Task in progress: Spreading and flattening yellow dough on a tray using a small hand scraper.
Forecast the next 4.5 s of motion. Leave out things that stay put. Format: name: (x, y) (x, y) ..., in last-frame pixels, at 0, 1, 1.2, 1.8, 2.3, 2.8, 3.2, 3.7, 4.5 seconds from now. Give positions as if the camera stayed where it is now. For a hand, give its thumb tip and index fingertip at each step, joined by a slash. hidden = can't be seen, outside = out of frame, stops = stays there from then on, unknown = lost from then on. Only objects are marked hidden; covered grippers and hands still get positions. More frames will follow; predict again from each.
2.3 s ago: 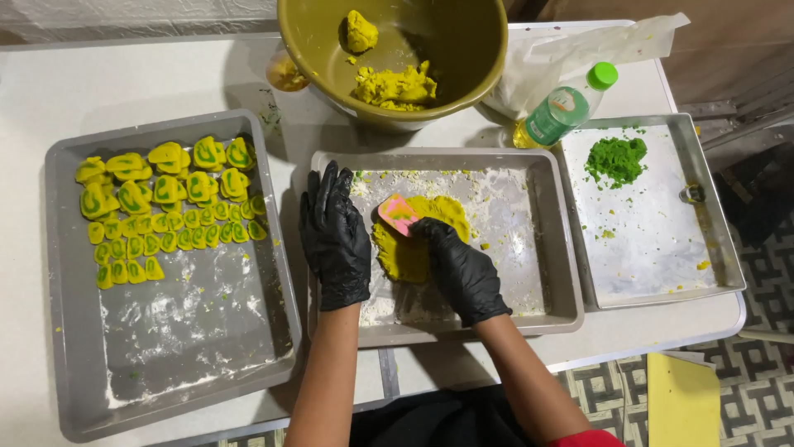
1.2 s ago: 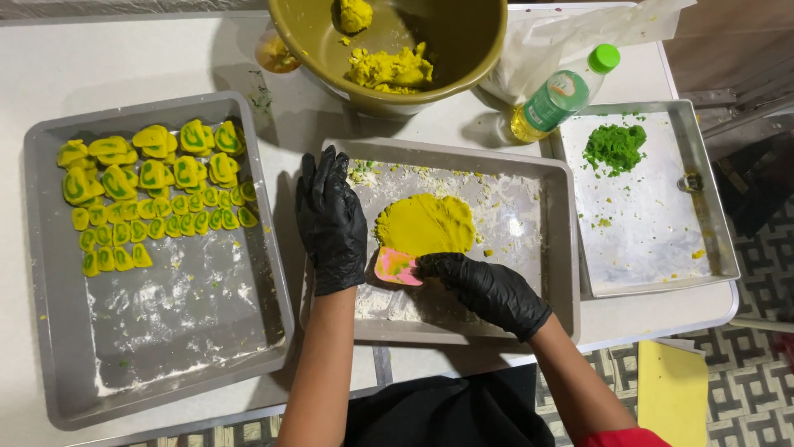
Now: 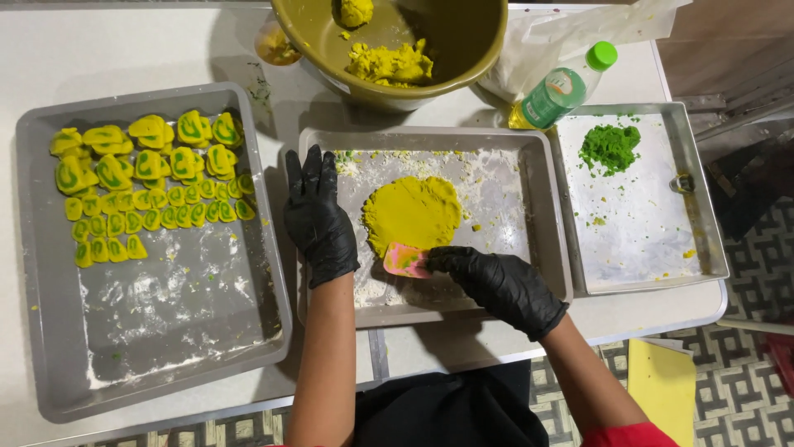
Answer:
pink hand scraper: (406, 260) (379, 222) (369, 234) (376, 215) (389, 191) (382, 213) (405, 199) (423, 189) (431, 194)
left hand: (313, 189)/(292, 156) (309, 197)/(321, 159) (310, 199)/(320, 160) (311, 191)/(321, 152) (313, 189)/(314, 150) (328, 191)/(321, 151) stops
right hand: (461, 281)/(434, 254) (410, 264)/(391, 236) (393, 275)/(376, 247) (383, 249)/(372, 225) (412, 231)/(408, 210) (414, 244)/(408, 219) (440, 231)/(431, 208) (455, 226)/(440, 204) (458, 228)/(448, 199)

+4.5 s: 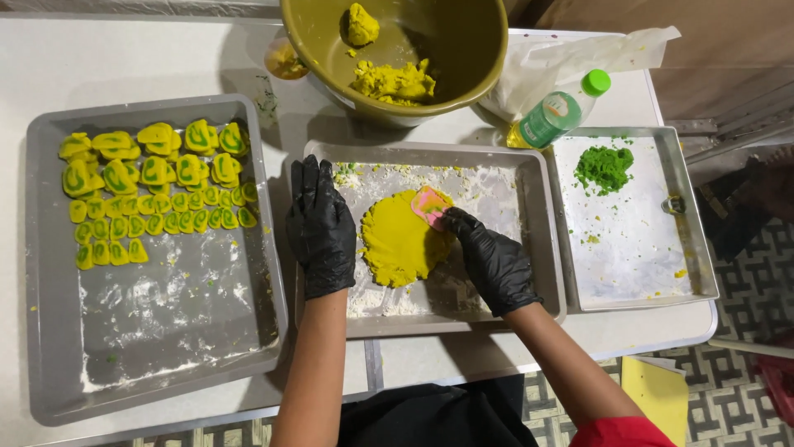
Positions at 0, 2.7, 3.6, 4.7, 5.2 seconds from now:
pink hand scraper: (431, 206) (440, 247) (418, 245) (406, 265) (398, 241)
right hand: (455, 241)/(447, 212) (470, 297)/(451, 260) (449, 288)/(440, 264) (423, 289)/(418, 267) (423, 273)/(416, 252)

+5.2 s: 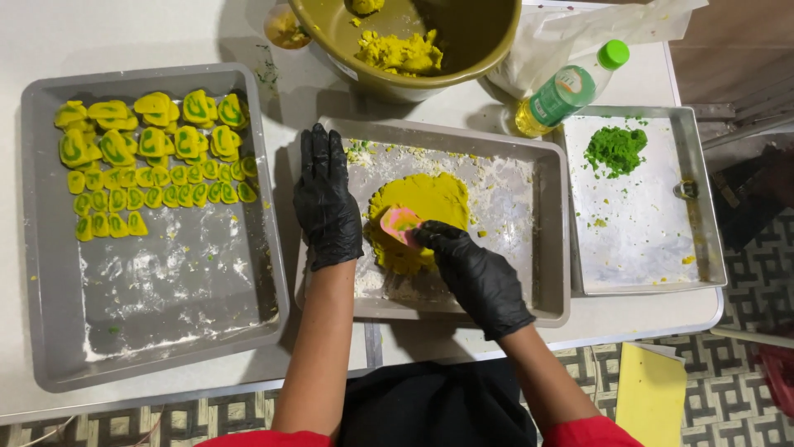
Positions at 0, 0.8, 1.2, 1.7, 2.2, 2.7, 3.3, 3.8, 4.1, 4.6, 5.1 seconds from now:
pink hand scraper: (401, 223) (400, 256) (395, 257) (383, 239) (381, 236) (388, 225) (377, 223) (389, 223) (432, 194) (414, 195) (377, 215)
right hand: (426, 257)/(420, 235) (435, 258)/(427, 237) (432, 267)/(423, 250) (416, 242)/(412, 224) (429, 227)/(427, 217) (416, 242)/(418, 223) (402, 235)/(421, 220) (406, 254)/(411, 218) (445, 244)/(460, 205) (432, 234)/(450, 215) (416, 236)/(433, 213)

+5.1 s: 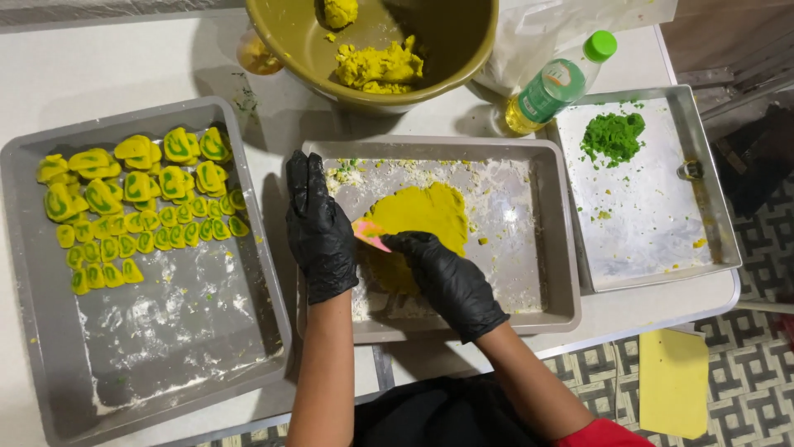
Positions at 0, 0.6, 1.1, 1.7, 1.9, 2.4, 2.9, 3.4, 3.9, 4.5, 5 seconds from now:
pink hand scraper: (371, 233) (364, 226) (365, 218) (402, 210) (368, 253) (370, 240) (375, 224) (370, 229) (412, 225) (393, 228) (376, 230)
right hand: (413, 251)/(429, 225) (392, 244)/(407, 219) (405, 241)/(419, 209) (414, 251)/(431, 217) (390, 277)/(408, 240) (370, 279)/(391, 240) (368, 244)/(403, 234) (386, 250)/(391, 221) (420, 275)/(432, 226) (432, 276)/(432, 251) (430, 253)/(434, 218)

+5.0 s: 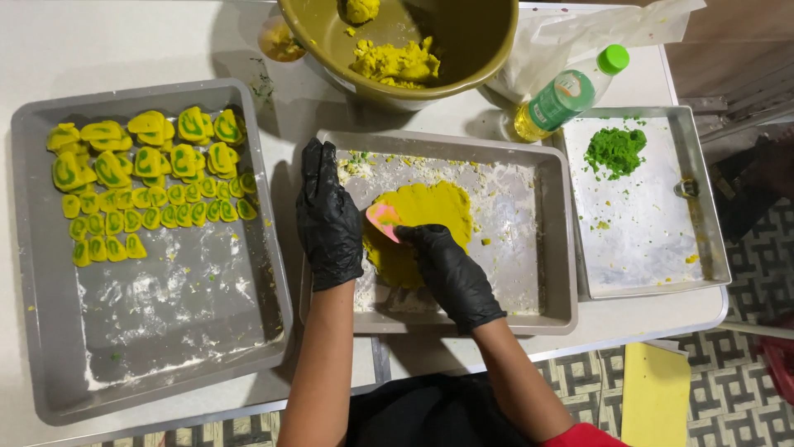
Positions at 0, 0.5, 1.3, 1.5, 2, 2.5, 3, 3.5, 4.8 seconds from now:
pink hand scraper: (385, 220) (382, 216) (434, 218) (473, 205) (475, 224) (443, 229) (424, 226) (461, 217) (495, 207)
right hand: (437, 246)/(443, 212) (420, 254)/(414, 222) (452, 245)/(442, 226) (480, 234)/(471, 217) (499, 248)/(486, 228) (476, 253)/(465, 233) (459, 261)/(448, 231) (483, 249)/(471, 226) (496, 256)/(495, 216)

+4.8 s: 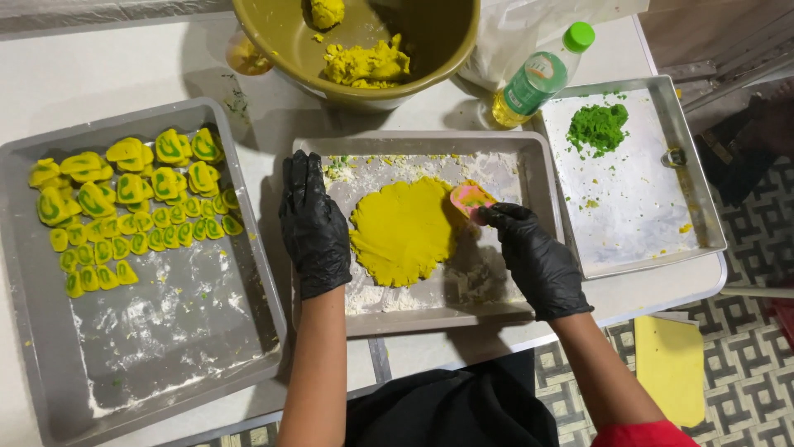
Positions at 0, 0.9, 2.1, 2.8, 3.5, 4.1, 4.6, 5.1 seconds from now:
pink hand scraper: (471, 201) (411, 223) (460, 218) (456, 207) (444, 223) (435, 198) (402, 221) (404, 244)
left hand: (320, 196)/(314, 158) (322, 193)/(318, 160) (299, 184)/(294, 154) (301, 187)/(297, 157) stops
right hand: (477, 250)/(472, 210) (442, 256)/(423, 230) (494, 271)/(471, 233) (445, 235)/(431, 208) (474, 257)/(456, 231) (475, 224)/(452, 199) (439, 257)/(416, 221) (434, 272)/(420, 236)

